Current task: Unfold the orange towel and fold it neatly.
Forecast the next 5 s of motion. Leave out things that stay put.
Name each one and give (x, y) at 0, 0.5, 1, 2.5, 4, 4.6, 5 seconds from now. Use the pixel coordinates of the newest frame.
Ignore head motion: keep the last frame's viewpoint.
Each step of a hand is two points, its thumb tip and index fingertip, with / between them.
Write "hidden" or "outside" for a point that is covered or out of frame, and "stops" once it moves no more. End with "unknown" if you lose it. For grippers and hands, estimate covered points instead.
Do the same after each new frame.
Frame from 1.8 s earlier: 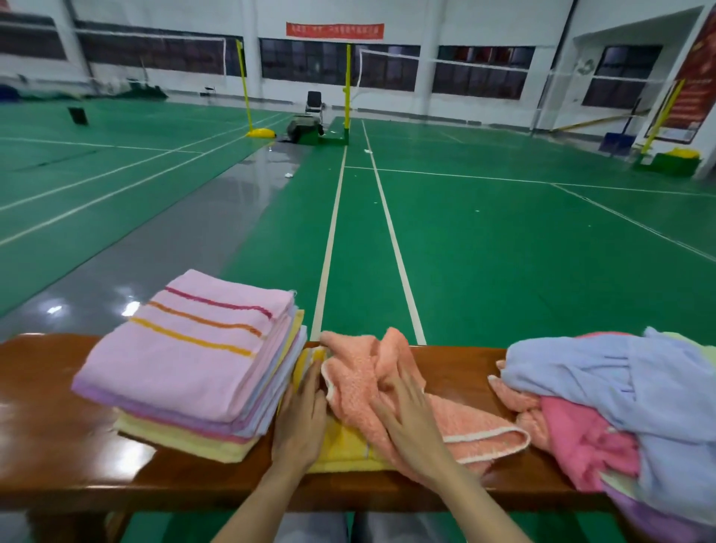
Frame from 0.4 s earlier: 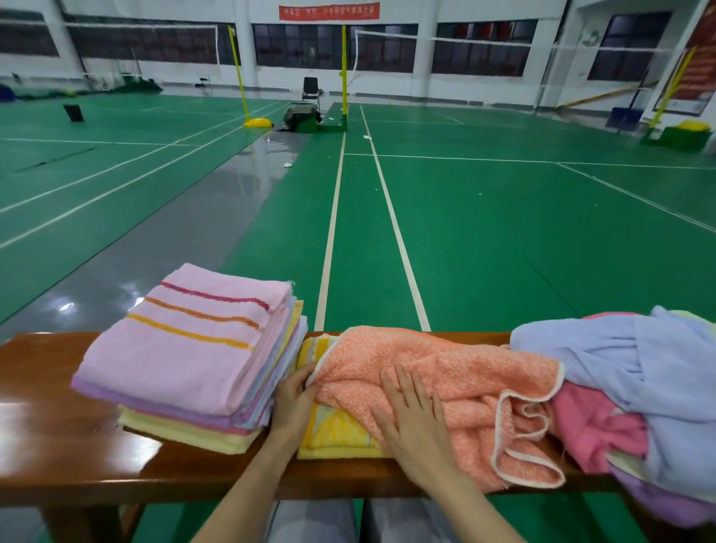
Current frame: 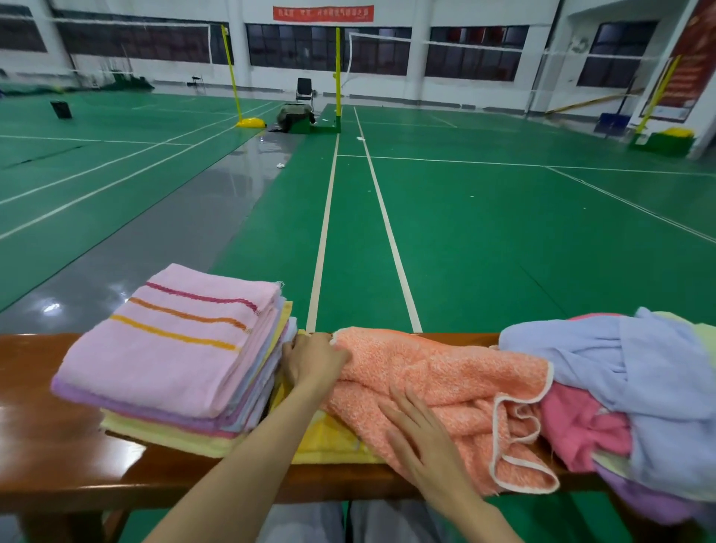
orange leaf-patterned towel: (434, 401) (431, 407) (433, 408) (430, 365) (439, 238) (498, 188) (486, 223)
left hand: (343, 345)/(330, 340) (365, 374)/(364, 365) (370, 366)/(394, 324) (377, 249)/(379, 258) (313, 102)/(306, 119) outside (432, 126)/(386, 88)
right hand: (390, 430)/(374, 397) (423, 412)/(405, 418) (479, 343)/(486, 339) (490, 333)/(504, 332) (586, 138)/(577, 145) (453, 6)/outside (520, 6)/outside

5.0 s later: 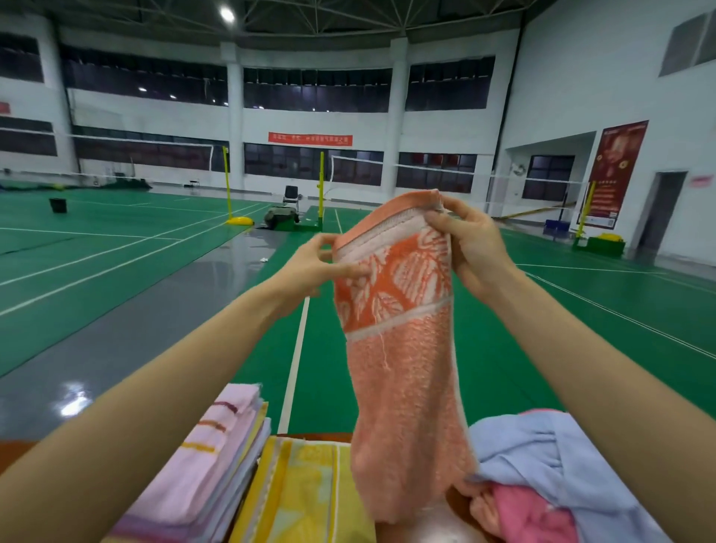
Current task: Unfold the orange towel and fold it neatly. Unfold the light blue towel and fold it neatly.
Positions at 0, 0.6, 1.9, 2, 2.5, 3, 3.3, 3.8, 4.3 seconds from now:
orange leaf-patterned towel: (403, 353) (363, 320) (330, 481) (334, 484) (323, 486) (316, 501) stops
light blue striped towel: (548, 461) (548, 461) (548, 461) (548, 461) (548, 461) (548, 461) (548, 461) (548, 461) (582, 471)
left hand: (376, 277)/(348, 243) (335, 251)/(342, 244) (295, 411)/(308, 385) (319, 420)/(327, 392) (328, 468)/(330, 435) (328, 464)/(326, 433) (327, 463)/(326, 434) (396, 422)/(394, 400) (528, 441)/(504, 410)
right hand: (422, 215)/(423, 202) (417, 256)/(417, 250) (374, 436)/(379, 425) (368, 427)/(372, 409) (342, 473)/(342, 442) (340, 461)/(338, 439) (338, 463)/(338, 441) (417, 408)/(409, 397) (584, 433)/(595, 434)

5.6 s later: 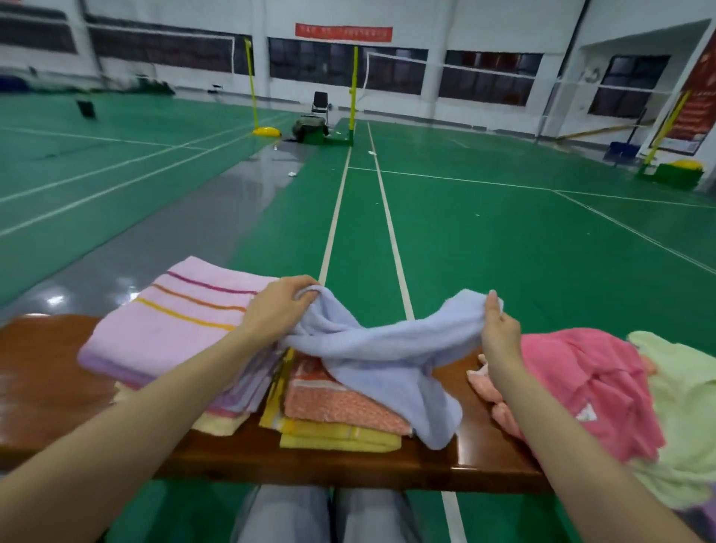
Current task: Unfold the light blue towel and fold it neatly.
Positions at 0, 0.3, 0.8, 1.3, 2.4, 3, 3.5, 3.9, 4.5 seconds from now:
light blue striped towel: (392, 353) (408, 362) (393, 383) (392, 387) (398, 376) (388, 377) (380, 360) (375, 319) (397, 363)
left hand: (317, 287)/(321, 291) (349, 314)/(349, 315) (371, 349)/(340, 318) (364, 357)/(345, 349) (384, 370)/(409, 343) (385, 370)/(375, 357) (325, 325)/(322, 323) (336, 218)/(334, 209) (404, 407)/(416, 372)
right hand: (493, 291)/(479, 311) (532, 312)/(516, 318) (441, 352)/(431, 353) (448, 389)/(458, 371) (476, 388)/(475, 391) (465, 391)/(459, 383) (466, 385)/(466, 381) (464, 408)/(464, 385) (490, 367)/(504, 358)

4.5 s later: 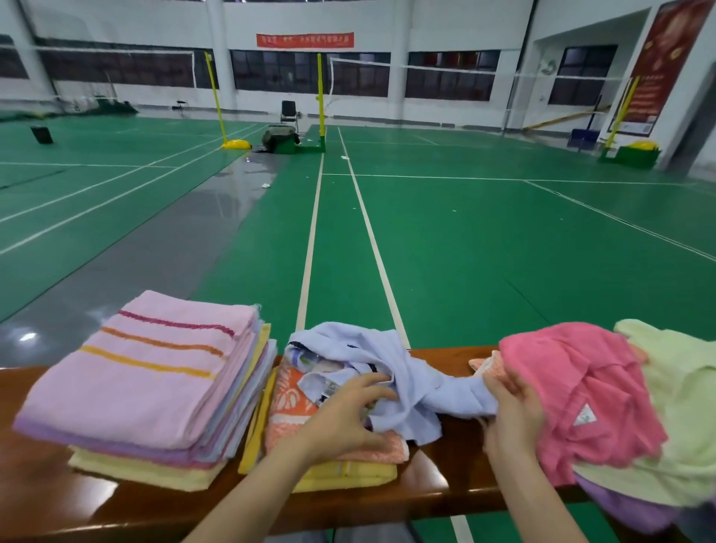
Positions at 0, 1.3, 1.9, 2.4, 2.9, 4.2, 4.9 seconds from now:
light blue striped towel: (386, 378) (365, 377) (360, 388) (359, 391) (370, 392) (361, 360) (361, 320)
left hand: (396, 432)/(405, 391) (309, 354)/(305, 341) (345, 394)/(327, 409) (353, 402)/(339, 420) (344, 406)/(347, 413) (283, 306)/(302, 292) (249, 225)/(265, 197)
right hand: (482, 375)/(495, 365) (451, 334)/(429, 315) (383, 410)/(371, 417) (349, 402)/(361, 387) (410, 349)/(409, 348) (397, 336)/(393, 345) (478, 309)/(446, 297)

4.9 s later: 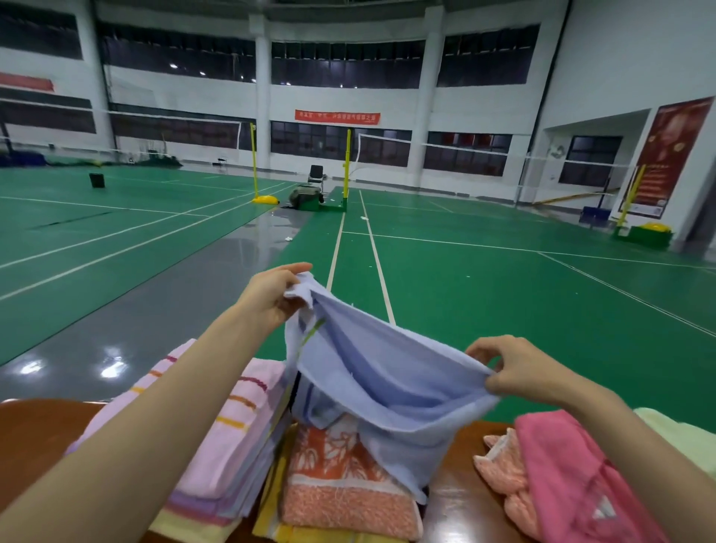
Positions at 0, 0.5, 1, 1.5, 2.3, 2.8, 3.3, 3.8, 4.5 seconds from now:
light blue striped towel: (386, 386) (398, 389) (422, 395) (432, 358) (431, 367) (440, 362) (442, 352) (426, 352) (453, 338)
left hand: (294, 291)/(310, 268) (272, 315)/(295, 309) (276, 291)/(300, 288) (307, 295)/(292, 294) (313, 258)/(303, 266) (351, 234)/(350, 241) (341, 240)/(337, 234) (354, 226)/(332, 246) (356, 190)/(362, 198)
right hand: (494, 386)/(464, 371) (511, 364)/(458, 372) (521, 375)/(556, 382) (533, 237)/(583, 263) (563, 248)/(593, 273) (555, 268)/(589, 273) (579, 235)/(595, 238) (555, 250)/(559, 235) (554, 202)/(554, 210)

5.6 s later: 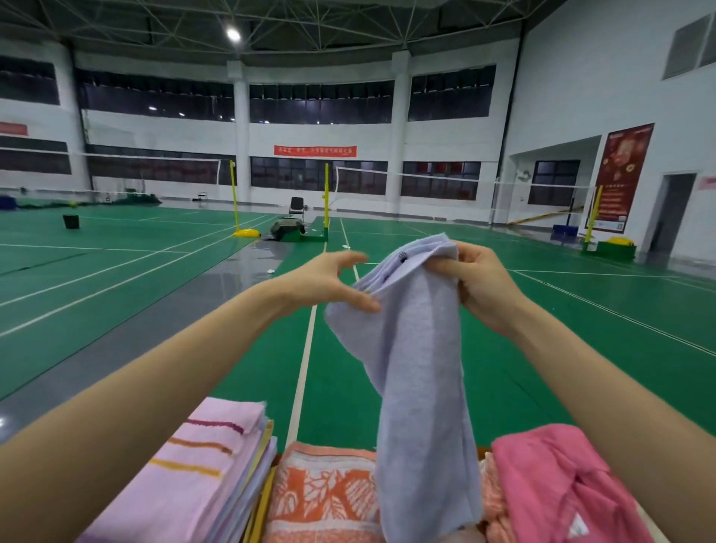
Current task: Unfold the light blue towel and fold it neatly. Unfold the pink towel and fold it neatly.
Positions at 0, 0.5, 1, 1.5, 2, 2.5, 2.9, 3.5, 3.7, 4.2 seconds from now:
light blue striped towel: (416, 375) (396, 339) (356, 426) (335, 495) (335, 521) stops
left hand: (382, 311)/(381, 268) (355, 227)/(363, 228) (297, 378)/(313, 357) (292, 419)/(294, 426) (342, 471)/(342, 440) (344, 476)/(342, 441) (341, 474)/(337, 485) (422, 448)/(415, 432) (562, 521)/(536, 491) (490, 484)/(500, 485)
right hand: (420, 261)/(414, 255) (451, 230)/(448, 234) (419, 367)/(408, 361) (384, 428)/(386, 440) (348, 474)/(343, 450) (353, 474)/(346, 447) (355, 478)/(345, 449) (450, 435)/(448, 418) (562, 436)/(556, 415) (568, 493)/(586, 434)

